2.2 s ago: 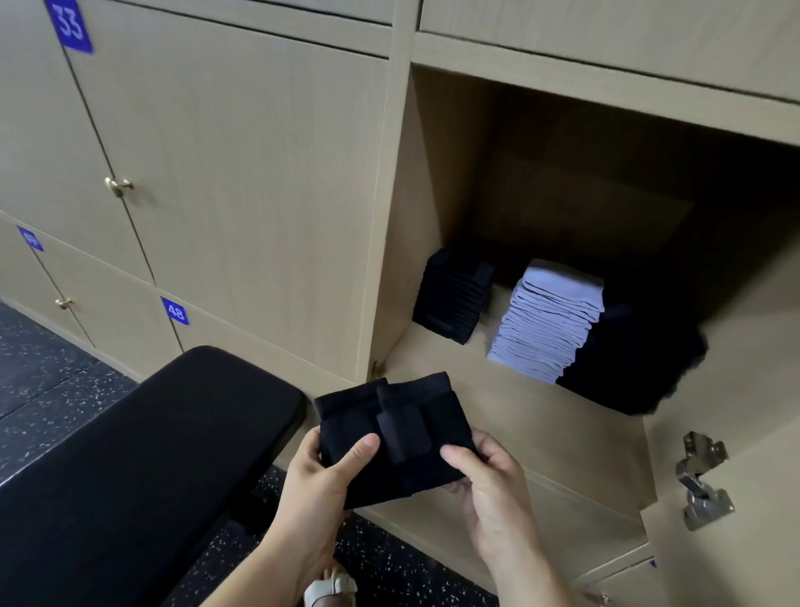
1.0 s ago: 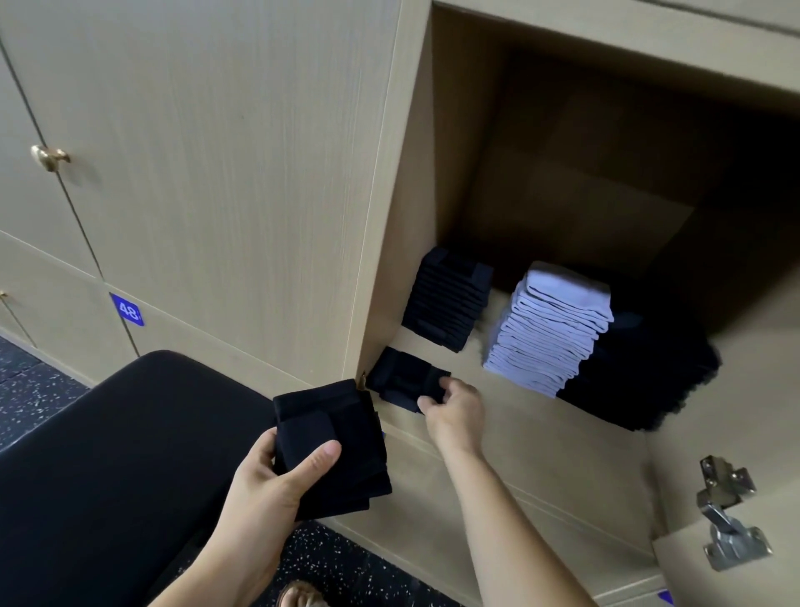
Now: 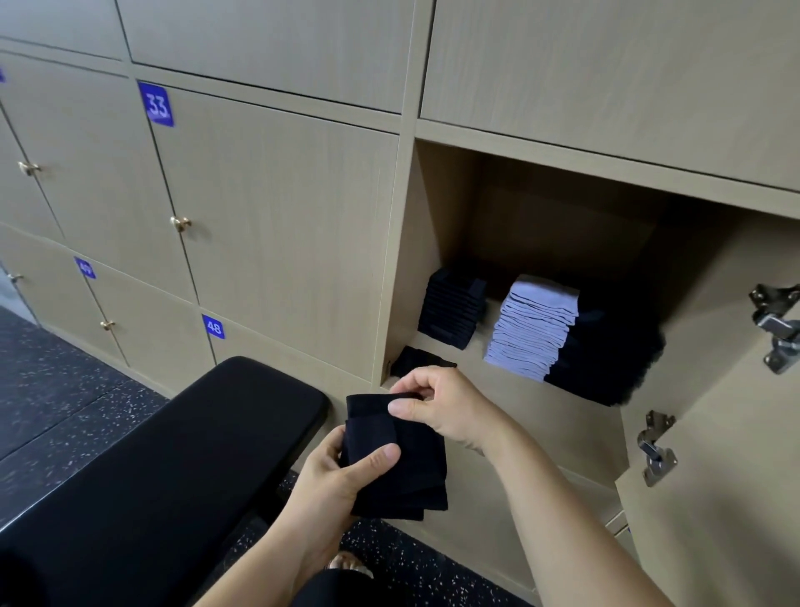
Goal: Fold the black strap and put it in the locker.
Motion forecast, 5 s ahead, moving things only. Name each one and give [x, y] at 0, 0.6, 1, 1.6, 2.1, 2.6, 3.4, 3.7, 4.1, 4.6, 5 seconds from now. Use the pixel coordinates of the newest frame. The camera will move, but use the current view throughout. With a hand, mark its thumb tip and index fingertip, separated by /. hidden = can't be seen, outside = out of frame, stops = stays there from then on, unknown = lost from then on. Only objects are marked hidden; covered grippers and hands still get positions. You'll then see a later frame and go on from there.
folded black strap: [394, 438] [391, 392] [397, 403] [440, 380] [434, 362] [423, 367] stops
folded black strap: hidden hidden hidden hidden hidden hidden [372, 397] [395, 409] [435, 413] [430, 429] [433, 401]
bunch of folded black straps: [395, 461] [376, 451] [363, 437] [371, 402] [352, 402] [353, 406] [357, 416] [354, 434] [371, 435] [376, 429] [374, 417]
left hand: [399, 458]/[390, 430] [384, 438]/[374, 424] [366, 417]/[355, 404] [366, 398]/[363, 391] [347, 398]/[343, 392] [349, 403]/[345, 397] [361, 405]/[357, 398] [346, 410]/[360, 403] [367, 407]/[376, 407] [396, 416]/[391, 404] [372, 403]/[374, 396]
right hand: [388, 405]/[388, 396] [420, 373]/[426, 374] [423, 401]/[425, 391] [457, 381]/[460, 380] [447, 362]/[454, 365] [434, 364]/[441, 367] [394, 416]/[390, 421] [419, 429]/[417, 431] [468, 418]/[460, 415] [460, 424]/[453, 420] [463, 412]/[459, 408]

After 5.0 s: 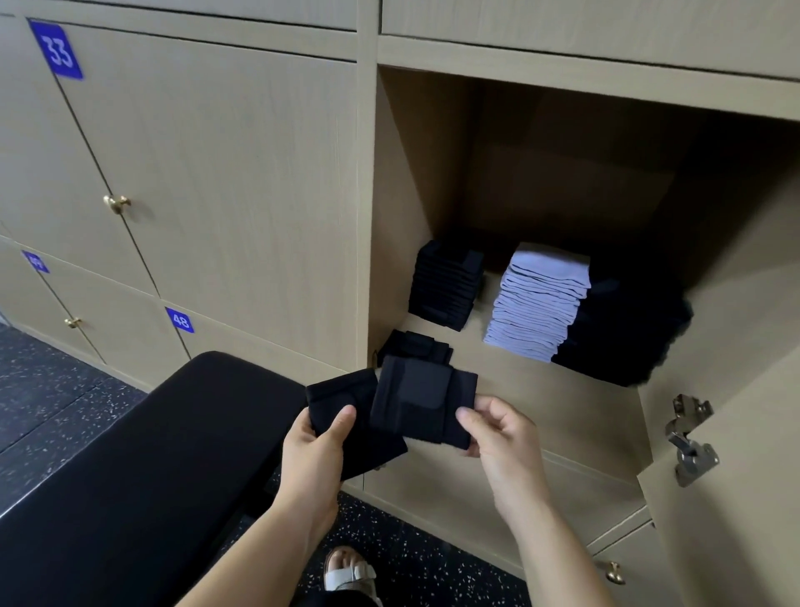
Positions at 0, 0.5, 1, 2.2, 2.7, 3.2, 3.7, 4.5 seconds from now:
folded black strap: [424, 400] [416, 340] [416, 350] [413, 359] [413, 359] hidden hidden hidden
bunch of folded black straps: [354, 423] [332, 397] [325, 401] [365, 447] [408, 439] [434, 349] [415, 344] [415, 345]
left hand: [351, 407]/[354, 398] [331, 393]/[332, 384] [324, 398]/[326, 388] [328, 416]/[323, 398] [364, 423]/[357, 402] [375, 388]/[369, 366] [387, 384]/[383, 351] [388, 387]/[388, 349]
right hand: [459, 410]/[455, 407] [442, 347]/[443, 346] [443, 357]/[436, 354] [409, 437]/[399, 434] [444, 449]/[441, 457] [460, 360]/[459, 359] [441, 347]/[439, 344] [431, 367]/[443, 352]

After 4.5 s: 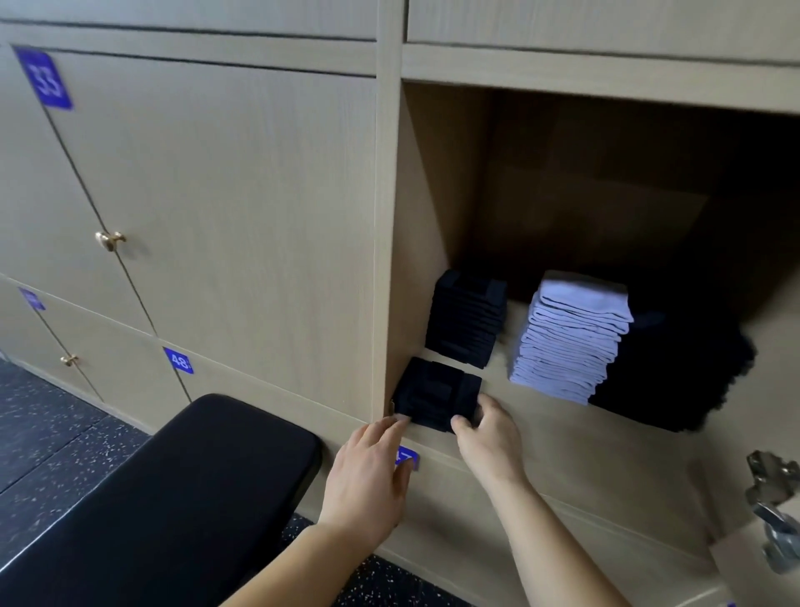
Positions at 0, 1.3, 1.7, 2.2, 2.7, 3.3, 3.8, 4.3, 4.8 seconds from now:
bunch of folded black straps: hidden hidden hidden hidden hidden hidden outside outside [407, 598]

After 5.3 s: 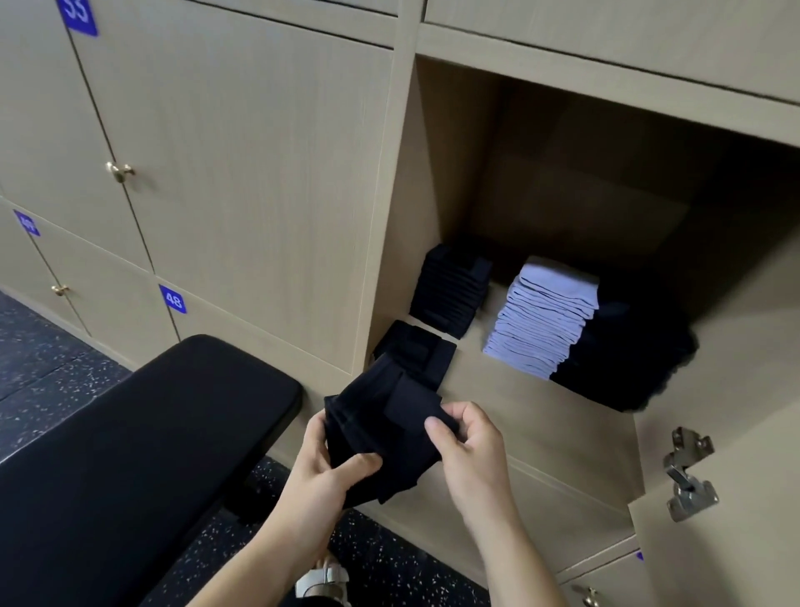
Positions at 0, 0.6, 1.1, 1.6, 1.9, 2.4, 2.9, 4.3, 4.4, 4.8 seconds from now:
folded black strap: [400, 411] [437, 345] [421, 338] [417, 346] [420, 347] [416, 345] [416, 345] [416, 345] hidden hidden
folded black strap: hidden hidden hidden hidden hidden hidden [336, 439] [414, 393] [431, 356] [420, 332]
bunch of folded black straps: [372, 444] [340, 411] [321, 410] [324, 412] [332, 407] [342, 398] [327, 452] [326, 409] [326, 402] [314, 402]
left hand: [387, 461]/[363, 405] [333, 422]/[317, 383] [314, 421]/[298, 382] [318, 423]/[303, 386] [326, 417]/[310, 379] [336, 410]/[319, 369] [335, 459]/[306, 402] [324, 407]/[310, 380] [316, 399]/[304, 375] [305, 398]/[295, 375]
right hand: [429, 421]/[430, 416] [469, 338]/[471, 333] [444, 330]/[446, 323] [444, 335]/[447, 327] [458, 355]/[466, 341] [423, 355]/[424, 344] [373, 445]/[393, 401] [454, 393]/[447, 383] [466, 365]/[464, 361] [447, 339]/[450, 335]

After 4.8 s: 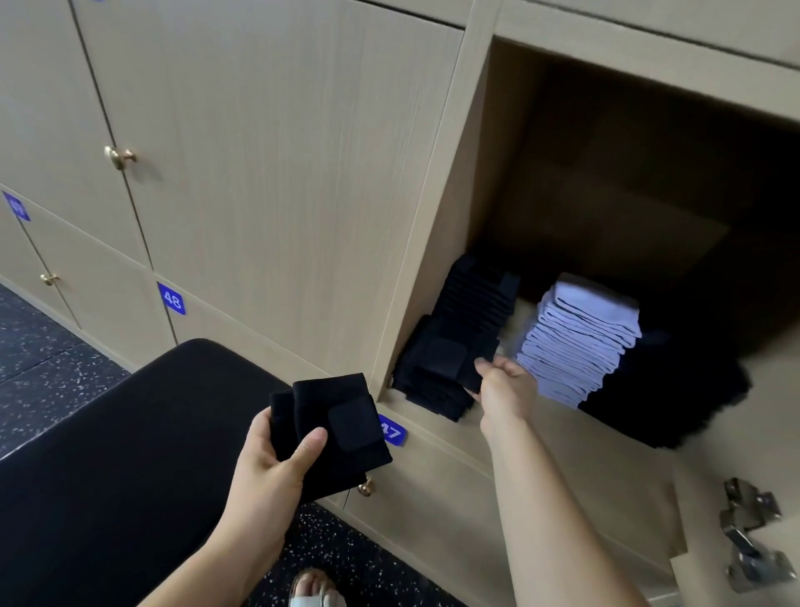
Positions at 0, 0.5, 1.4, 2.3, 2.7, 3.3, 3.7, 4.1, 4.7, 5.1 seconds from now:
folded black strap: [448, 354] [441, 363] [458, 396] [458, 396] [458, 396] hidden hidden hidden hidden hidden
folded black strap: hidden hidden [365, 454] [463, 533] [482, 414] [452, 352] [445, 356] stops
bunch of folded black straps: [330, 433] [332, 434] [332, 478] [365, 542] [349, 462] [336, 427] [340, 431] [343, 433] [384, 486] [423, 530]
left hand: [320, 428]/[309, 401] [324, 431]/[313, 404] [344, 460]/[329, 423] [395, 514]/[387, 479] [348, 444]/[348, 420] [337, 416]/[339, 398] [341, 419]/[342, 401] [343, 421]/[343, 401] [363, 452]/[370, 437] [357, 507]/[363, 455]
right hand: [474, 362]/[478, 358] [475, 365]/[483, 365] [398, 463]/[386, 447] [500, 541]/[486, 521] [512, 423]/[511, 439] [473, 354]/[478, 351] [471, 351]/[480, 349] [475, 369]/[493, 352] [427, 509]/[414, 496] [499, 538]/[503, 499]

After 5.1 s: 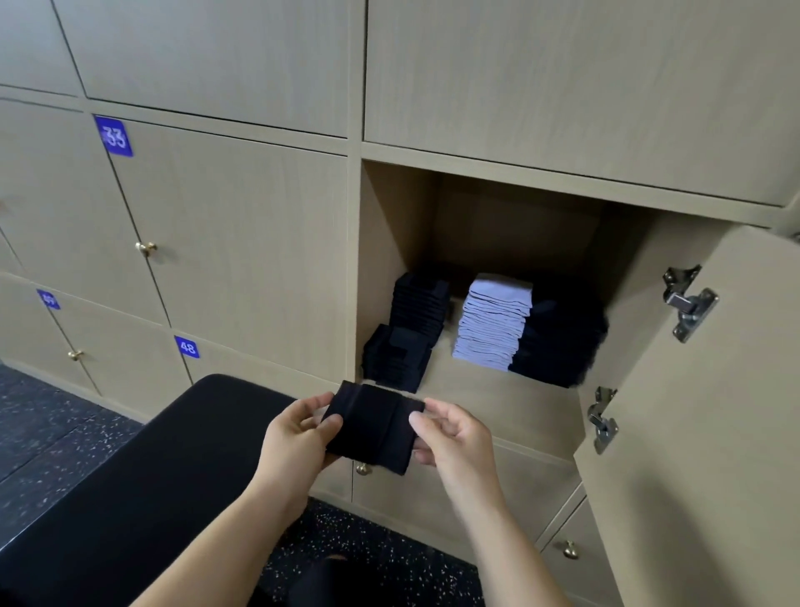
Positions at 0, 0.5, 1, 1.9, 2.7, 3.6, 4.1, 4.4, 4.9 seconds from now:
bunch of folded black straps: [372, 426] [398, 424] [402, 387] [401, 345] [388, 343] hidden hidden hidden hidden
left hand: [334, 422]/[335, 397] [354, 418]/[359, 395] [369, 394]/[368, 369] [377, 392]/[373, 365] [310, 407]/[304, 372] unknown
right hand: [412, 418]/[416, 402] [431, 440]/[422, 434] [430, 397]/[425, 388] [421, 346]/[426, 341] [375, 376]/[387, 347] outside outside outside outside

